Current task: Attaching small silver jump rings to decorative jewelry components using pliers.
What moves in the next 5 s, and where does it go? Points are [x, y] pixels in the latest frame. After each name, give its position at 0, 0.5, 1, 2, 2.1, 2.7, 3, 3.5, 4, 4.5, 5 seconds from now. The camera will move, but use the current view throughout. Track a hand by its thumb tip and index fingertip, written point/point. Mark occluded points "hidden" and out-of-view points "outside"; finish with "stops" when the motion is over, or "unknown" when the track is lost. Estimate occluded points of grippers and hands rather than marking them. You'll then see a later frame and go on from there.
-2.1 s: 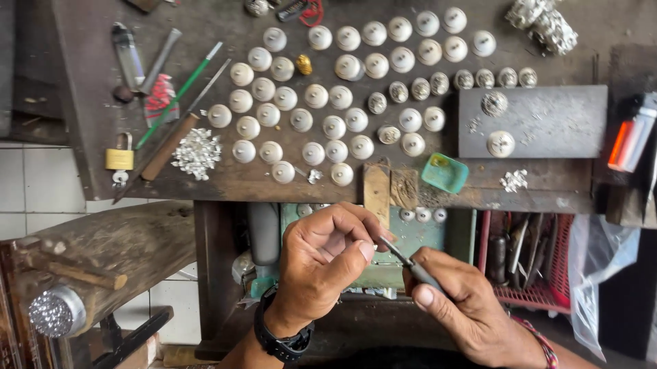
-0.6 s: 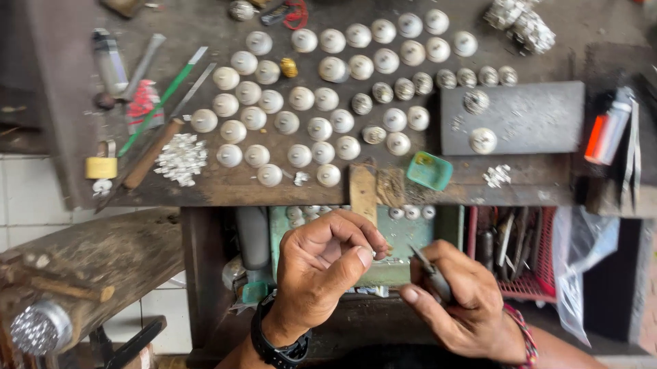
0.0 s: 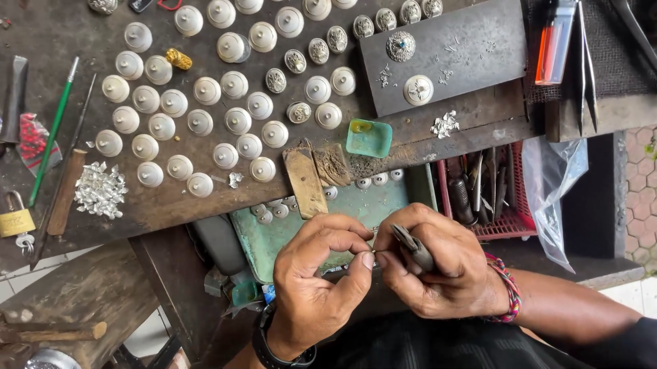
grey-handled pliers: [415, 247] [411, 235] [342, 259] [343, 257] [344, 256] [420, 261] [424, 255] [416, 258] [345, 264] [342, 262] [346, 258]
tiny silver jewelry piece: [373, 249] [354, 248] [295, 239] [295, 239] [296, 238] [362, 257] [373, 255] [365, 253] [293, 246] stops
left hand: [368, 251]/[366, 253] [347, 246]/[347, 252] [279, 247]/[280, 251] [283, 247]/[281, 253] [283, 248]/[282, 254] [351, 259]/[354, 261] [367, 255]/[367, 259] [362, 253]/[359, 259] [282, 257]/[283, 259] stops
right hand: [381, 252]/[410, 251] [370, 252]/[414, 261] [345, 285]/[341, 283] [344, 283]/[349, 282] [344, 283]/[351, 279] [376, 262]/[419, 274] [385, 259]/[409, 241] [379, 257]/[416, 257] [350, 290]/[349, 291] [346, 291]/[347, 290] [348, 284]/[361, 282]

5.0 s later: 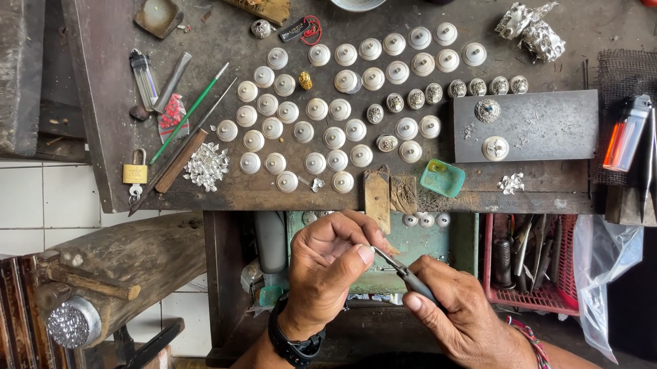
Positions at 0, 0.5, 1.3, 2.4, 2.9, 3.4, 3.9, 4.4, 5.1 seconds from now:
grey-handled pliers: [409, 276] [478, 289] [482, 284] [598, 195] [573, 198] [584, 194] [487, 292] [478, 296] [490, 253]
tiny silver jewelry piece: [373, 248] [405, 269] hidden hidden hidden hidden hidden hidden hidden
tiny silver jewelry piece: hidden hidden hidden hidden hidden hidden [439, 262] [445, 261] [423, 265]
left hand: [369, 250]/[366, 253] [401, 268]/[399, 275] [439, 276]/[438, 277] [343, 213]/[348, 206] [312, 189]/[306, 175] [313, 190]/[306, 185] [427, 263]/[403, 249] [425, 261]/[412, 251] [417, 264]/[416, 273]
right hand: [411, 297]/[415, 302] [433, 288]/[476, 305] [464, 283]/[473, 281] [542, 186]/[568, 228] [525, 194]/[525, 195] [523, 197]/[542, 216] [453, 278]/[485, 290] [456, 274]/[483, 289] [440, 278]/[480, 299]

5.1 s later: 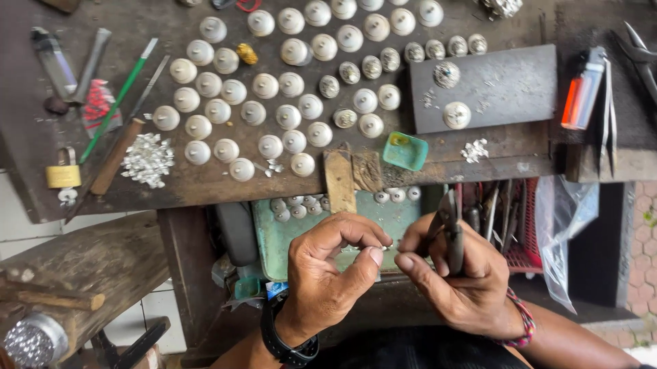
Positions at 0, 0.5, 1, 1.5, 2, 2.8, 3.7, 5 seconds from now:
grey-handled pliers: [452, 228] [370, 252] [370, 253] [369, 254] [371, 253] [429, 235] [439, 254] [373, 259]
tiny silver jewelry piece: [384, 248] [320, 226] [330, 226] [330, 226] [331, 226] [369, 246] [382, 246] [332, 232]
left hand: [378, 248]/[378, 256] [315, 230]/[312, 236] [319, 229]/[318, 237] [320, 230]/[317, 239] [321, 228]/[318, 237] [364, 251]/[361, 256] [376, 243]/[376, 252] [323, 233]/[322, 239]
right hand: [404, 258]/[444, 275] [372, 275]/[360, 272] [371, 274]/[360, 270] [370, 275]/[369, 281] [372, 274]/[379, 278] [395, 248]/[431, 265] [393, 261]/[432, 243] [375, 279]/[369, 286]

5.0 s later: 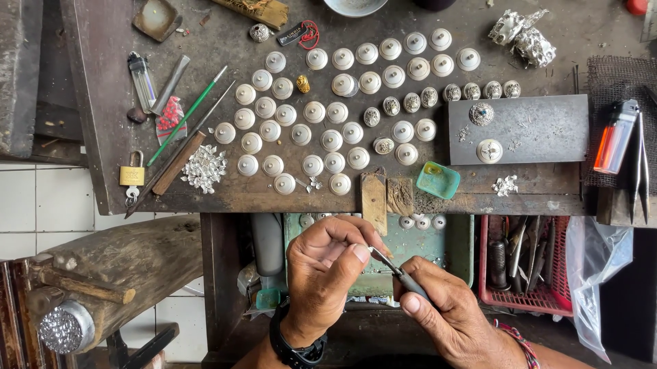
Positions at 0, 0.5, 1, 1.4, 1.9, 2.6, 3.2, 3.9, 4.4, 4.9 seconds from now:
grey-handled pliers: [406, 279] [405, 279] [457, 297] [486, 290] [481, 275] [405, 283] [402, 282] [404, 281] [478, 296] [473, 285]
tiny silver jewelry piece: [371, 249] [370, 249] [400, 269] [436, 279] [434, 272] [367, 253] [365, 254] [367, 253] [414, 276] [435, 278]
left hand: [364, 248]/[362, 254] [365, 249]/[365, 253] [393, 263]/[394, 271] [432, 279]/[428, 280] [429, 271]/[427, 273] [362, 258]/[361, 261] [361, 258]/[357, 261] [362, 259]/[357, 262] [409, 280]/[408, 283] [432, 277]/[430, 274]
right hand: [408, 298]/[399, 306] [405, 298]/[414, 307] [416, 297]/[459, 301] [441, 288]/[485, 267] [442, 275]/[481, 293] [408, 306]/[394, 309] [405, 302]/[401, 310] [405, 300]/[420, 307] [430, 290]/[457, 301] [443, 282]/[476, 302]

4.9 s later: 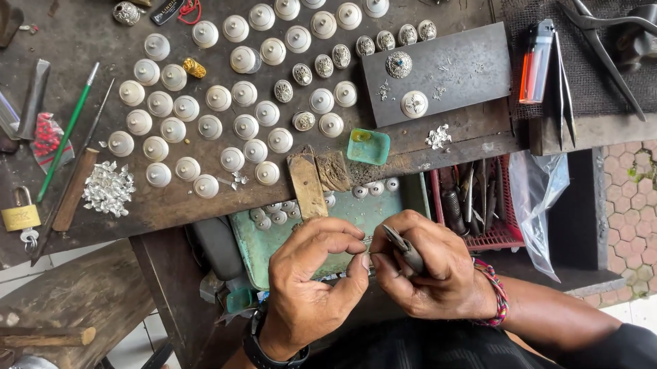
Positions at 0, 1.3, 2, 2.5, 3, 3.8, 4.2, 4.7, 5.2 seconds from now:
grey-handled pliers: [407, 250] [343, 263] [346, 261] [417, 263] [418, 245] [501, 121] [516, 113] hidden hidden
tiny silver jewelry piece: [368, 252] [297, 241] [299, 240] [356, 261] [363, 260] hidden hidden hidden hidden
left hand: [363, 252]/[361, 250] [289, 246]/[285, 249] [288, 248]/[288, 251] [350, 261]/[353, 266] [349, 252]/[362, 251] [393, 262]/[387, 249] [364, 239]/[358, 236] [171, 210]/[155, 196] [214, 184]/[214, 180]
right hand: [376, 255]/[411, 268] [345, 289]/[342, 286] [347, 283]/[368, 286] [369, 275]/[404, 278] [376, 271]/[411, 282] [489, 155]/[505, 174] [490, 135]/[481, 133] [451, 161]/[452, 156] [439, 167]/[451, 195]

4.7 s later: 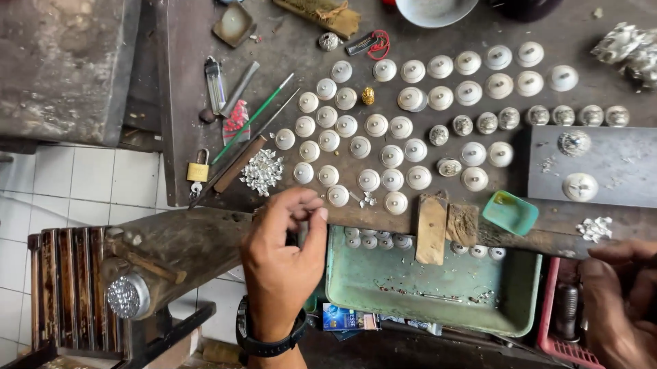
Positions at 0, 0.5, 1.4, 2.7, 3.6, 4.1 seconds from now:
grey-handled pliers: hidden hidden [629, 345] [460, 324] [461, 320] [461, 315]
tiny silver jewelry piece: hidden hidden [548, 329] [427, 284] [429, 281] [428, 279]
left hand: [319, 212]/[316, 197] [357, 201]/[362, 199] [508, 309]/[488, 296] [419, 291]/[416, 298] [421, 286]/[415, 294] [423, 282]/[415, 294]
right hand: [598, 259]/[601, 253] [579, 259]/[587, 295] [599, 357]/[604, 367] [460, 350]/[438, 333] [459, 346]/[447, 337] [459, 343]/[456, 336]

